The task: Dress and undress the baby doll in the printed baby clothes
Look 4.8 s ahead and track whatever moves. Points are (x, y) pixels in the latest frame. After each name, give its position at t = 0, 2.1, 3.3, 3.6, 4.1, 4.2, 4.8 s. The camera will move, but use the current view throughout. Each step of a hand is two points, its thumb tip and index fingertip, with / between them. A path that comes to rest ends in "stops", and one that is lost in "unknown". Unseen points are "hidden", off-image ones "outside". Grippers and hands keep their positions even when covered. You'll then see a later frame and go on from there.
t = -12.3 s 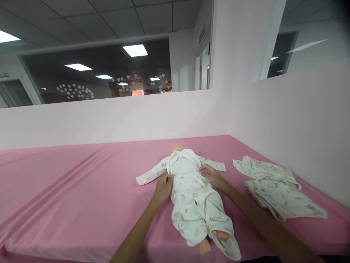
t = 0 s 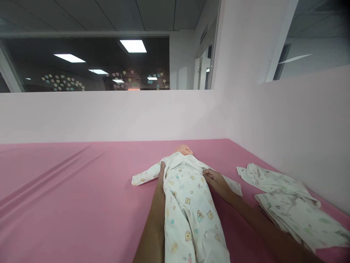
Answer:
printed baby pants: (190, 213) (190, 215) (190, 221) stops
printed baby shirt: (182, 161) (182, 161) (179, 168) (179, 169) (179, 169) (179, 169) (181, 171)
right hand: (203, 175)/(203, 179) (205, 177)/(206, 172) (205, 180)/(205, 178) (208, 178)/(207, 181) (207, 181)/(209, 187) (207, 183)/(211, 189) (211, 182)/(210, 185)

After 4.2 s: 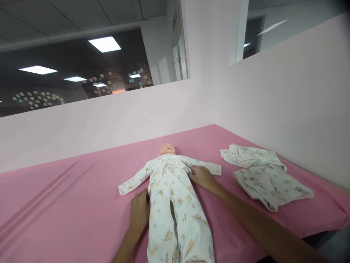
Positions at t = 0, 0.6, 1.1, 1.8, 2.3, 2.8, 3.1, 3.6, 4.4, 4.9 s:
printed baby shirt: (168, 164) (168, 167) (168, 177) (167, 179) (171, 178) (170, 179) (165, 181) (165, 179) (162, 181) (161, 179)
left hand: (150, 200)/(150, 203) (147, 183)/(149, 177) (149, 211)/(155, 205) (157, 161)/(162, 161) (165, 159)/(167, 154) (162, 163)/(164, 161) (158, 167)/(162, 166) (158, 169)/(161, 171) (162, 175)/(160, 177) (154, 173)/(151, 177)
right hand: (191, 173)/(194, 178) (189, 173)/(189, 176) (196, 197)/(197, 204) (163, 158)/(167, 155) (170, 156)/(171, 160) (167, 161)/(170, 158) (164, 168)/(166, 169) (171, 167)/(173, 171) (165, 169)/(167, 170) (172, 165)/(176, 166)

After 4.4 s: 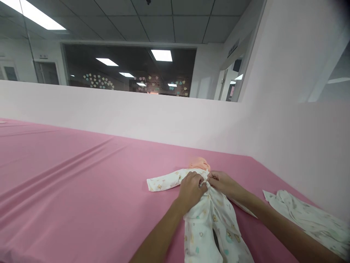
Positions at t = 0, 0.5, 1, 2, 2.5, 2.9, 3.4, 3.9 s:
printed baby shirt: (207, 192) (207, 190) (206, 193) (208, 192) (200, 183) (221, 190) (181, 185) (173, 187)
left hand: (205, 185)/(203, 186) (198, 179)/(195, 182) (198, 180)/(196, 184) (206, 191)/(200, 192) (195, 171)/(190, 178) (155, 172)/(155, 176) (178, 170)/(175, 173) (163, 173)/(161, 178)
right hand: (211, 180)/(213, 183) (219, 180)/(225, 182) (215, 193)/(217, 196) (215, 189)/(220, 194) (224, 185)/(228, 190) unknown

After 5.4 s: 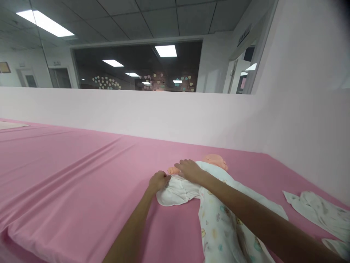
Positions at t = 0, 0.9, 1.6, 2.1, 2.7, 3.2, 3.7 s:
baby doll: (218, 186) (217, 179) (214, 180) (212, 179) stops
printed baby shirt: (181, 191) (246, 197) (253, 195) (259, 200) (259, 208) (263, 210) (255, 205)
left hand: (170, 177)/(168, 182) (184, 157)/(183, 156) (241, 184)/(242, 176) (245, 184)/(246, 180) (264, 196)/(262, 195) (272, 200)/(267, 196) (268, 185)/(260, 179)
right hand: (179, 172)/(178, 169) (286, 195)/(284, 201) (306, 189)/(298, 189) (295, 190)/(296, 185) (273, 195)/(268, 193) (281, 197)/(278, 194) (278, 202)/(274, 201)

